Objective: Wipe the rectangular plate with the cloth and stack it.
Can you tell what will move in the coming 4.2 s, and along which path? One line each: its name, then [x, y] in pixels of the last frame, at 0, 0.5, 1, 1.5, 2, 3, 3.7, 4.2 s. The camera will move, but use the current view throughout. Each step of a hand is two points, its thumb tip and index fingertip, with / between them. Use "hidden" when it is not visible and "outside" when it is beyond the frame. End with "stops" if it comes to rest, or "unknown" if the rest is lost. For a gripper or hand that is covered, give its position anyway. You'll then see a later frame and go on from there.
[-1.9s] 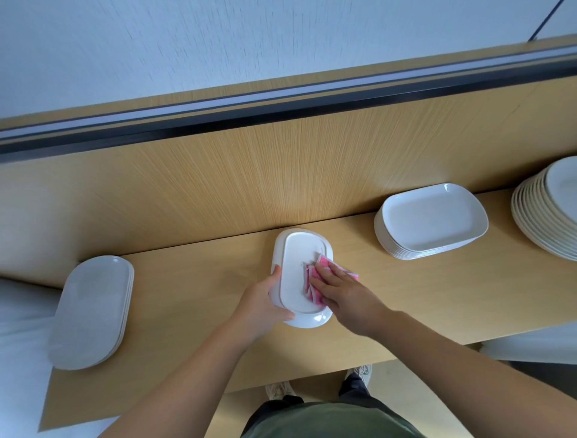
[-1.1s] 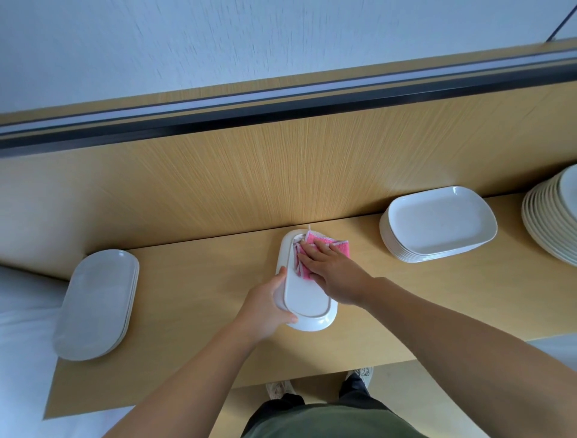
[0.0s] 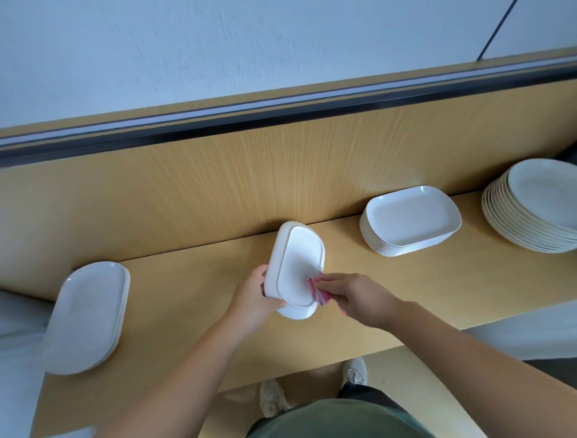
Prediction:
pink cloth: [320, 291] [310, 251] [225, 278] [183, 296] [180, 303] [400, 232] [481, 214] [459, 202]
white rectangular plate: [296, 270] [259, 257] [126, 291] [84, 327] [78, 325] [88, 312] stops
white rectangular plate: [414, 216] [414, 216] [414, 216] [414, 216] [414, 216] [414, 216] [400, 221] [367, 227]
left hand: [287, 305]/[279, 269] [241, 274]/[246, 270] [103, 332]/[103, 319] [64, 359]/[70, 341] [88, 366]/[97, 348] [318, 244]/[320, 235] [365, 219]/[365, 221] [326, 223]/[330, 219]
right hand: [333, 290]/[315, 290] [322, 250]/[302, 256] [244, 274]/[208, 279] [201, 292]/[165, 295] [195, 298]/[167, 300] [423, 235]/[403, 232] [500, 219]/[480, 218] [477, 205]/[456, 203]

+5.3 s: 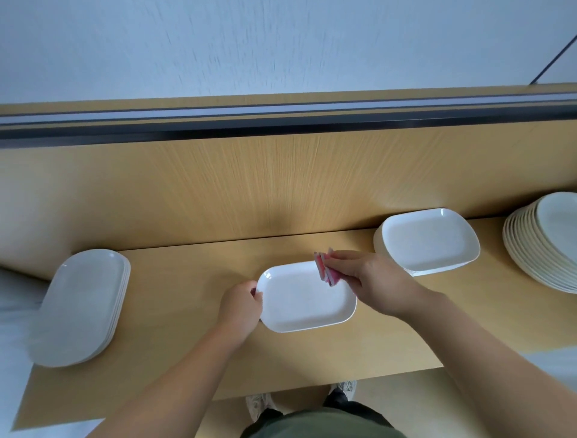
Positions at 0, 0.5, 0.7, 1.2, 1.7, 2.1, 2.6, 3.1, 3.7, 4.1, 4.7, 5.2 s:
pink cloth: [328, 268] [315, 274] [314, 277] [292, 281] [283, 290] [289, 303] [314, 310] [321, 302] [326, 291] [345, 313] [365, 281] [373, 257]
white rectangular plate: [306, 296] [307, 297] [308, 297] [309, 296] [310, 297] [314, 300] [315, 302] [313, 302] [310, 300] [311, 299] [309, 283] [309, 269]
left hand: [255, 294]/[263, 297] [273, 322]/[263, 274] [271, 321]/[258, 273] [270, 320]/[258, 274] [272, 324]/[263, 277] [274, 319]/[263, 274] [275, 323]/[271, 282] [273, 332]/[272, 301] [282, 334]/[274, 332] [281, 338]/[273, 343] [292, 314]/[282, 318] [288, 258]/[286, 264]
right hand: [337, 267]/[331, 278] [311, 306]/[307, 288] [306, 299]/[301, 277] [293, 309]/[272, 276] [286, 321]/[261, 292] [286, 333]/[268, 312] [319, 337]/[296, 317] [340, 302]/[318, 305] [338, 311]/[325, 294] [349, 329]/[342, 319] [374, 288]/[363, 273] [384, 268]/[371, 248]

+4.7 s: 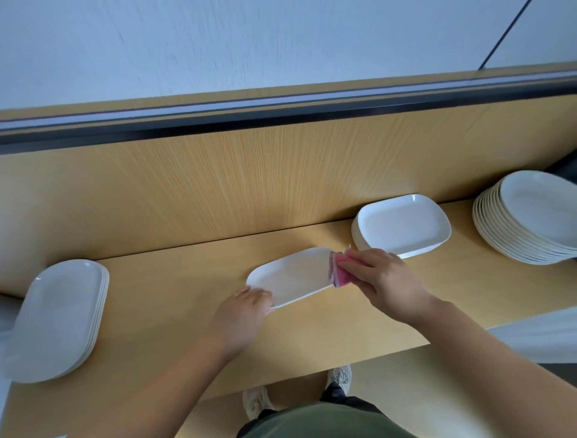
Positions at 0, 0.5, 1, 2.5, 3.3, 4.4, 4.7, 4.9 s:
pink cloth: [342, 268] [345, 244] [326, 253] [290, 265] [318, 271] [320, 290] [319, 278] [318, 279]
white rectangular plate: [293, 278] [293, 264] [293, 287] [293, 296] [289, 301] [299, 298] [300, 290] [298, 290]
left hand: [274, 307]/[266, 313] [263, 251]/[262, 257] [259, 259]/[262, 269] [259, 287]/[262, 281] [266, 319]/[258, 280] [293, 337]/[280, 297] [286, 330]/[274, 287] [286, 329]/[273, 286]
right hand: [351, 275]/[340, 261] [356, 253]/[343, 235] [337, 259]/[324, 245] [284, 282]/[270, 266] [315, 283]/[305, 265] [314, 305]/[311, 279] [317, 293]/[304, 273] [313, 293]/[305, 269]

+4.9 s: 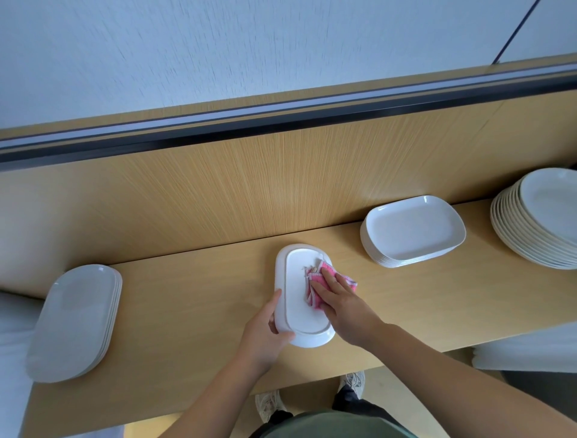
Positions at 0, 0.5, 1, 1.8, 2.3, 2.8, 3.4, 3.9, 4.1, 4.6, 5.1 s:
pink cloth: [325, 284] [327, 316] [322, 277] [316, 294] [325, 310] [338, 294] [300, 273] [202, 303] [190, 306] [173, 316] [188, 313]
white rectangular plate: [305, 295] [306, 295] [310, 295] [308, 293] [309, 289] [305, 281] [240, 271] [111, 303] [98, 315] [87, 318] [95, 313]
left hand: [292, 335]/[279, 290] [296, 336]/[277, 291] [297, 333]/[284, 289] [297, 332]/[285, 288] [302, 327]/[284, 283] [293, 316]/[290, 294] [213, 308]/[222, 291] [49, 376]/[69, 356] [42, 380]/[57, 366] [60, 370]/[72, 340] [71, 366]/[93, 337]
right hand: [320, 298]/[312, 273] [322, 339]/[312, 315] [320, 288]/[309, 268] [310, 315]/[296, 295] [327, 331]/[311, 315] [347, 304]/[330, 289] [314, 282]/[290, 270] [223, 310]/[191, 302] [214, 312]/[176, 306] [196, 325]/[162, 317] [213, 325]/[177, 315]

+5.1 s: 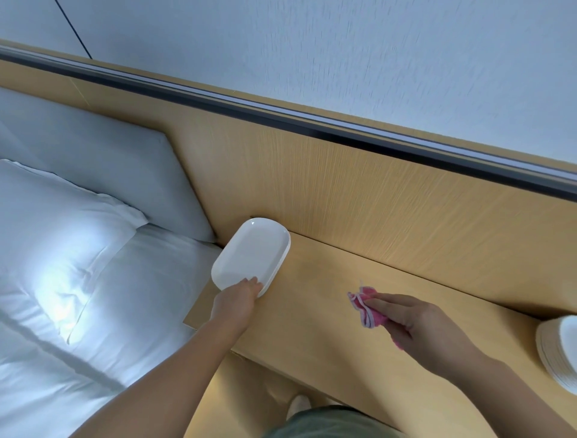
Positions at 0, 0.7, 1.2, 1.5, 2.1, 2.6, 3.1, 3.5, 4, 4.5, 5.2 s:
pink cloth: [368, 307] [528, 355] outside outside outside outside [544, 356] [494, 331] [446, 343] [432, 334] [418, 341]
white rectangular plate: [570, 345] [570, 345] [570, 345] [571, 356] [533, 339] [440, 342] [417, 345] [420, 353] [423, 357] stops
left hand: [245, 290]/[260, 276] [403, 302]/[400, 310] [567, 346]/[545, 349] [568, 344]/[553, 344] [523, 322]/[531, 320] [413, 323]/[423, 319] [388, 320]/[396, 321] [392, 327]/[394, 324] [403, 363]/[396, 307] [402, 359]/[395, 307] [408, 357]/[402, 304]
right hand: [383, 330]/[362, 303] [543, 375]/[521, 345] outside outside outside outside [558, 370]/[535, 343] [502, 341]/[483, 325] [439, 387]/[435, 336] [420, 355]/[421, 316] [412, 357]/[395, 327]

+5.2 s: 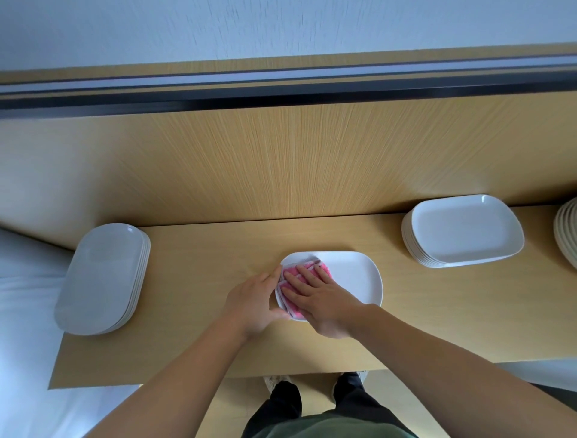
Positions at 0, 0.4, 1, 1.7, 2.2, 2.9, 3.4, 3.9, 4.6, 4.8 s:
pink cloth: [302, 285] [312, 299] [359, 304] [357, 274] [368, 305] [406, 258] [396, 260] [368, 259] [323, 258] [327, 258]
white rectangular plate: [328, 286] [329, 288] [329, 289] [329, 289] [330, 290] [340, 274] [344, 295] [337, 293] stops
left hand: [295, 307]/[280, 256] [295, 307]/[280, 259] [292, 307]/[281, 258] [296, 325]/[281, 328] [302, 313]/[299, 286] [302, 264]/[296, 273] [297, 255]/[300, 271] [297, 276]/[292, 247] [299, 282]/[303, 261] [298, 284]/[299, 266]
right hand: [298, 304]/[280, 281] [309, 323]/[291, 303] [371, 310]/[348, 314] [356, 288]/[349, 279] [367, 316]/[361, 318] [414, 276]/[403, 253] [405, 278]/[393, 256] [376, 272]/[362, 258] [321, 282]/[312, 265] [325, 273]/[316, 257]

